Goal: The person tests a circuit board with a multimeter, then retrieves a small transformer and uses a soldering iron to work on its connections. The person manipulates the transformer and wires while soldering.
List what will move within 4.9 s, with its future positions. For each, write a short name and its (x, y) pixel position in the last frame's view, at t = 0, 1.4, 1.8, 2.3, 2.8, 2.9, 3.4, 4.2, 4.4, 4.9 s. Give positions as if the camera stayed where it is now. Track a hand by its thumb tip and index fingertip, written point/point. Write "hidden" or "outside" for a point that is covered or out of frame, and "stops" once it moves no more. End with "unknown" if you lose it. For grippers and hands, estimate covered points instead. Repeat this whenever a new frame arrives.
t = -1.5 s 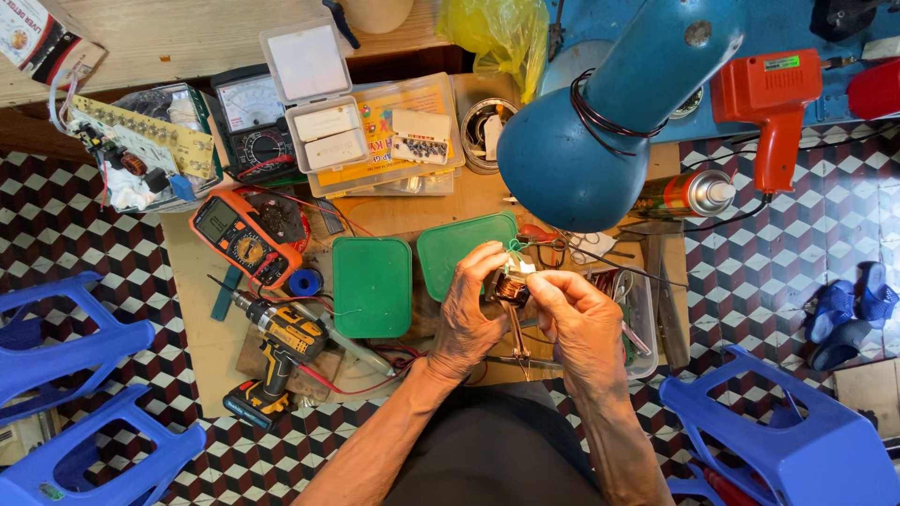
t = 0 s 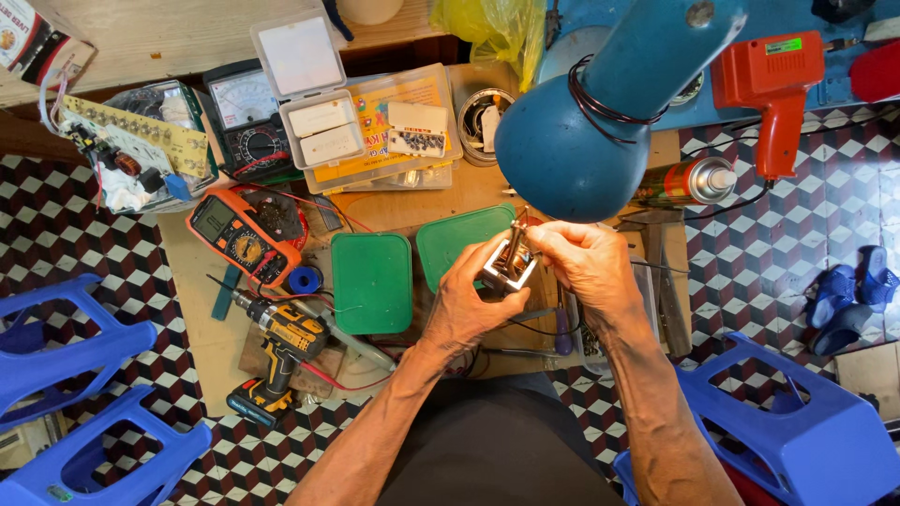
small transformer with copper prongs and wire leads: (509, 266) (503, 267) (505, 270) (498, 265) (501, 270) (516, 271) (594, 288) (478, 269) (480, 269) (492, 260)
left hand: (523, 294)/(506, 233) (477, 245)/(512, 238) (477, 244)/(513, 250) (469, 242)/(499, 239) (482, 251)/(513, 245) (495, 257)/(526, 250) (595, 282)/(600, 272) (476, 275)/(483, 246) (480, 279)/(483, 244) (501, 287)/(484, 234)
right hand: (539, 232)/(529, 237) (569, 268)/(563, 256) (560, 268)/(555, 256) (590, 279)/(582, 258) (597, 287)/(594, 270) (610, 290)/(606, 275) (703, 365)/(700, 362) (489, 360)/(504, 347) (511, 345)/(516, 315) (521, 280)/(521, 251)

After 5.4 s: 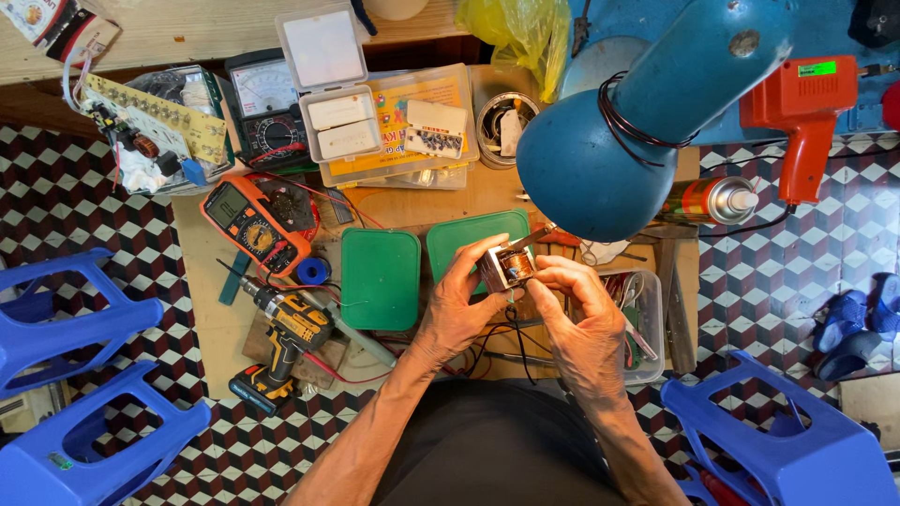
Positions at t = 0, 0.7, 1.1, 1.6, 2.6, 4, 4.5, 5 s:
small transformer with copper prongs and wire leads: (509, 267) (518, 270) (512, 272) (512, 273) (518, 283) (518, 288) stops
left hand: (517, 296)/(504, 237) (525, 299)/(519, 242) (523, 299)/(518, 241) (524, 302)/(519, 246) (525, 310)/(522, 257) (529, 313)/(525, 264) (528, 312)/(526, 267) (524, 305)/(523, 269)
right hand: (533, 288)/(537, 273) (546, 273)/(544, 264) (540, 275)/(536, 263) (543, 275)/(537, 267) (548, 281)/(548, 272) (551, 278)/(551, 279) (550, 278)/(543, 276) (574, 267)/(571, 253)

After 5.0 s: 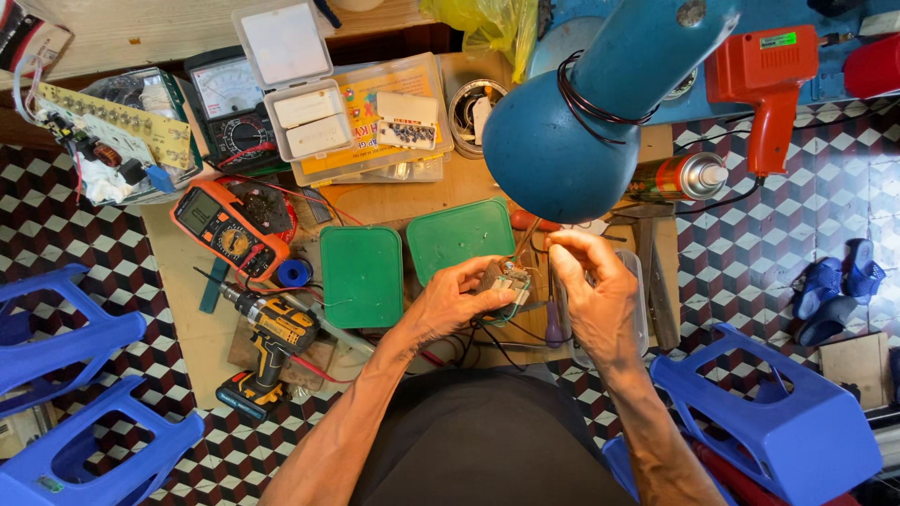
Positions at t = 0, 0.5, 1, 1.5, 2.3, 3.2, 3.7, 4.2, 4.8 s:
right hand: (554, 255)/(551, 242) (521, 285)/(522, 256) (521, 286)/(517, 260) (520, 286)/(518, 260) (524, 281)/(542, 245) (515, 285)/(552, 225) (516, 287)/(548, 226) (516, 291)/(545, 234) (509, 287)/(540, 236)

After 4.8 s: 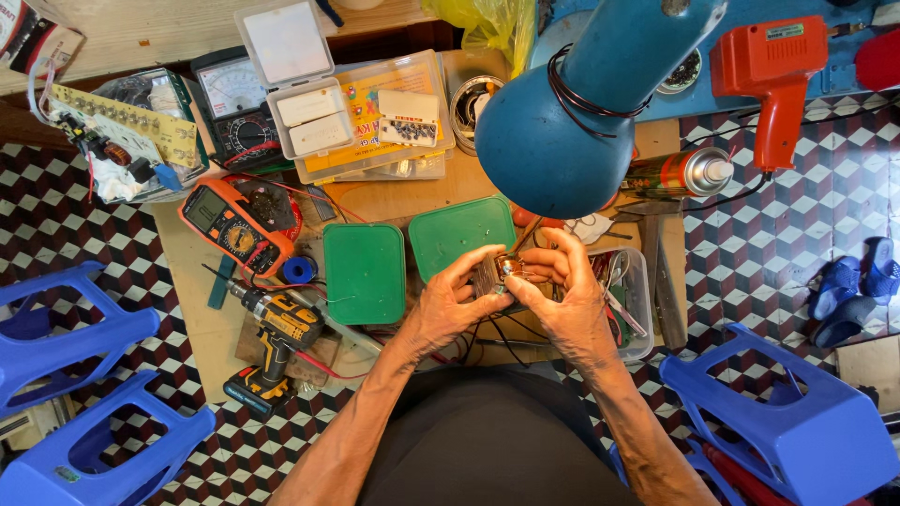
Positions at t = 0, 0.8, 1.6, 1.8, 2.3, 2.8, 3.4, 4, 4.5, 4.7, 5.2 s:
small transformer with copper prongs and wire leads: (496, 274) (502, 272) (501, 274) (502, 277) (504, 282) (503, 281) (502, 277) (501, 278) (506, 291) (511, 288) (517, 287)
left hand: (507, 301)/(503, 249) (501, 306)/(499, 247) (499, 298)/(498, 250) (498, 296)/(499, 253) (499, 294)/(503, 257) (499, 296)/(502, 255) (503, 304)/(500, 253) (504, 305)/(501, 253) (500, 289)/(513, 257) (505, 277)/(521, 255) (512, 265)/(538, 254)
right hand: (512, 284)/(544, 232) (549, 277)/(534, 265) (535, 281)/(524, 273) (531, 282)/(528, 262) (535, 272)/(532, 254) (534, 269)/(529, 260) (555, 265)/(539, 278) (543, 290)/(533, 299) (553, 273)/(544, 268) (545, 272)/(537, 261) (551, 275)/(539, 262)

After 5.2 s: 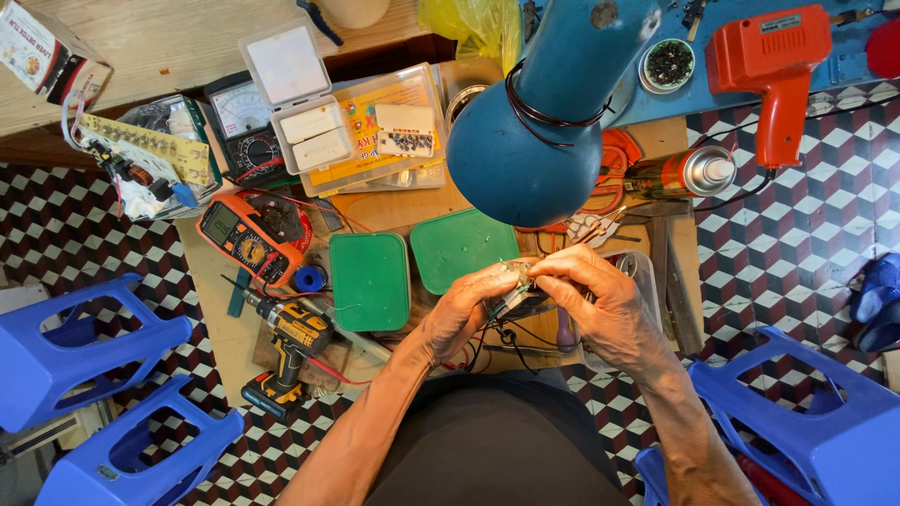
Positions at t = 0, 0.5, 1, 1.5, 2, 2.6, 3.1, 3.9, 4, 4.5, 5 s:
left hand: (505, 274)/(535, 263) (500, 272)/(529, 264) (502, 273)/(527, 269) (499, 274)/(526, 270) (497, 273)/(526, 270) (496, 275)/(517, 256) (498, 281)/(519, 256) (505, 288)/(512, 252) (508, 292)/(511, 251) (514, 298)/(513, 251) (516, 296)/(513, 250)
right hand: (544, 284)/(533, 271) (533, 291)/(524, 275) (527, 292)/(520, 277) (528, 289)/(521, 274) (527, 288)/(523, 271) (532, 288)/(524, 273) (528, 296)/(519, 282) (554, 287)/(538, 294) (551, 290)/(534, 297) (549, 292)/(537, 296) (546, 285)/(537, 289)

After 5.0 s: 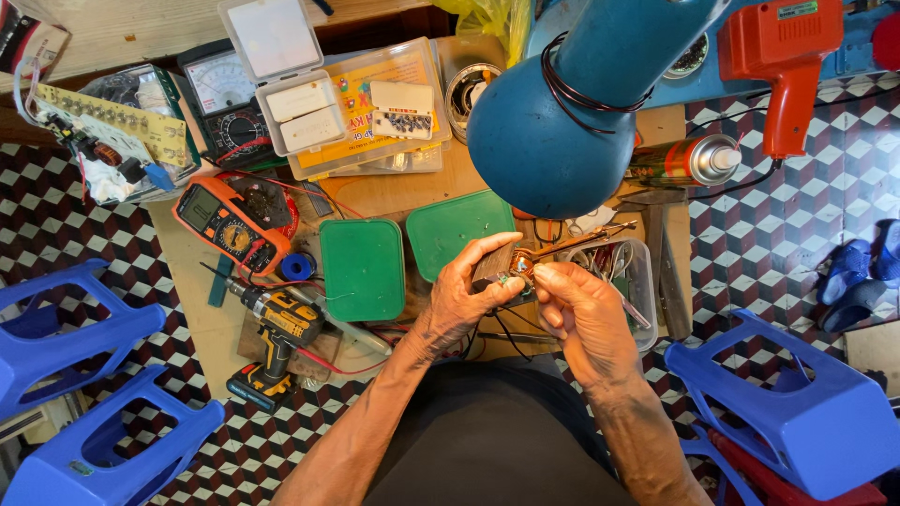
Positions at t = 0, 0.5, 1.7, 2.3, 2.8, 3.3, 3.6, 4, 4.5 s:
small transformer with copper prongs and wire leads: (506, 271) (506, 272) (500, 288) (494, 280) (483, 286) (488, 282) stops
left hand: (521, 284)/(516, 236) (521, 284)/(517, 236) (486, 249)/(521, 272) (483, 242)/(518, 270) (478, 242)/(506, 278) (492, 234)/(513, 274) stops
right hand: (551, 272)/(542, 277) (549, 271)/(542, 279) (529, 264)/(529, 250) (517, 249)/(516, 240) (507, 262)/(507, 256) (511, 258)/(517, 254) (516, 257)/(519, 257) stops

